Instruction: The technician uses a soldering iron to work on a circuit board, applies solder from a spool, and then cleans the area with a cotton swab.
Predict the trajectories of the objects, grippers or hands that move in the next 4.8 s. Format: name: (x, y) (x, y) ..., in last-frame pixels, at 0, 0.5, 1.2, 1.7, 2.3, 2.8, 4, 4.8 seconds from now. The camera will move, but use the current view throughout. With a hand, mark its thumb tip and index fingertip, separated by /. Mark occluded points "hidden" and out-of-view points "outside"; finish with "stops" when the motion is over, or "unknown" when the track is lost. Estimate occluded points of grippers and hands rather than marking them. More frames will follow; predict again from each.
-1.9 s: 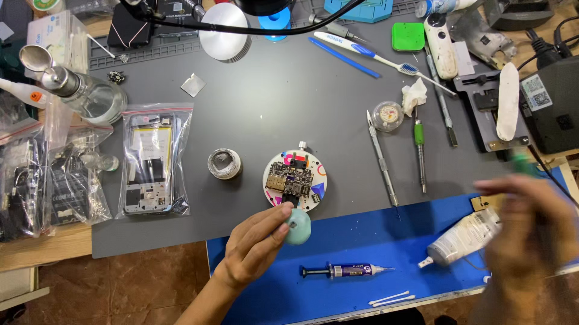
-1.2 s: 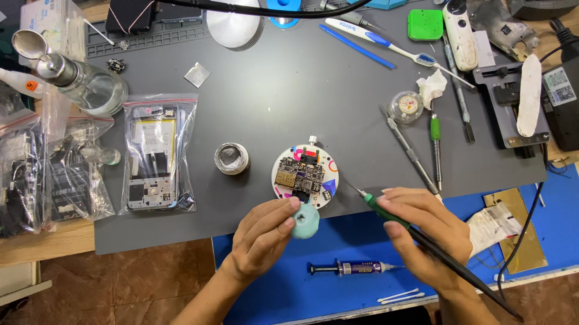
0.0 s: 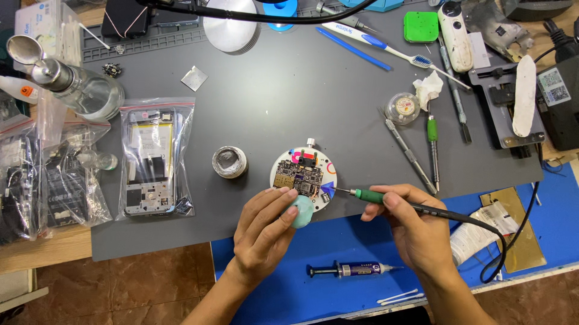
green and black soldering iron: (389, 200) (373, 231) (366, 234) stops
right hand: (387, 196)/(372, 191) (351, 223)/(351, 211) (346, 225)/(343, 213) stops

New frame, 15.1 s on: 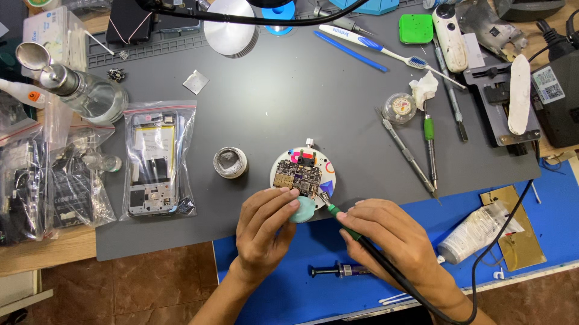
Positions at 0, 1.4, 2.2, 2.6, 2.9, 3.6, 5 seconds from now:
green and black soldering iron: (360, 239) (378, 238) (359, 235) (358, 236) (358, 236) (359, 233) (361, 230)
right hand: (343, 232)/(339, 217) (357, 230)/(355, 215) (341, 229)/(338, 215) (341, 230)/(337, 215) (340, 229)/(337, 215) (342, 227)/(338, 213) (342, 225)/(338, 209)

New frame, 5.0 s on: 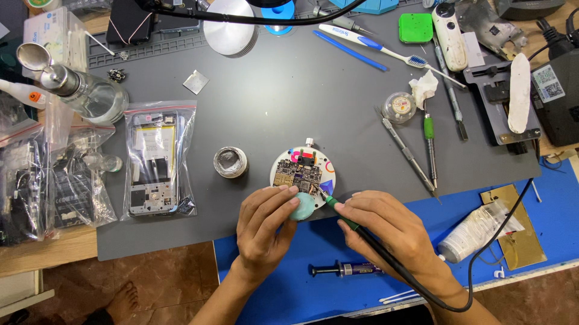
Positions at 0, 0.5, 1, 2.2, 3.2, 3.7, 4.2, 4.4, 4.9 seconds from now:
green and black soldering iron: (360, 229) (359, 234) (360, 230) (442, 220) outside outside hidden hidden hidden
small green solder wick spool: (300, 206) (300, 209) (301, 207) (275, 215) (333, 123) (327, 98) (313, 99) stops
purple flux syringe: (356, 268) (356, 268) (356, 268) (356, 268) (356, 268) (356, 268) (356, 268) (356, 268) (351, 279)
left hand: (294, 209)/(297, 201) (293, 210)/(296, 204) (295, 209)/(297, 204) (275, 218)/(272, 204) (337, 126)/(326, 108) (336, 91)/(321, 83) (308, 220)/(292, 143) (302, 216)/(281, 149) (307, 108)/(309, 82)
right hand: (342, 224)/(338, 208) (342, 227)/(338, 213) (342, 226)/(338, 209) (443, 217)/(426, 206) outside outside unknown

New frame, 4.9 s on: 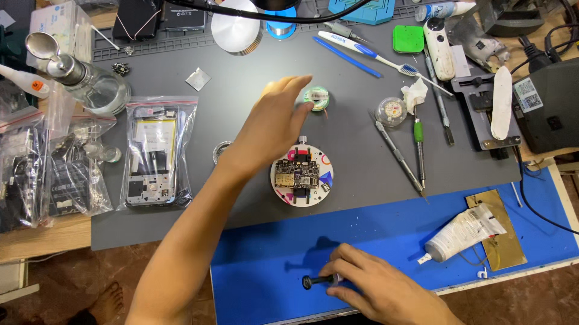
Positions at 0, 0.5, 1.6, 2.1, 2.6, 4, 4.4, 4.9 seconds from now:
small green solder wick spool: (316, 98) (316, 93) (275, 217) (292, 219) (282, 185) (289, 168) stops
purple flux syringe: (344, 276) (455, 232) (352, 255) (350, 246) (342, 263) (371, 175) stops
left hand: (308, 109)/(310, 85) (305, 102)/(319, 93) (282, 215)/(266, 216) (292, 218)/(285, 218) (283, 189)/(277, 170) (292, 170)/(291, 151) stops
right hand: (328, 290)/(322, 278) (447, 246)/(416, 238) (323, 271)/(333, 265) (347, 222)/(345, 210) (339, 264)/(331, 262) (447, 158)/(402, 194) (439, 159)/(401, 192) (437, 160)/(399, 192)

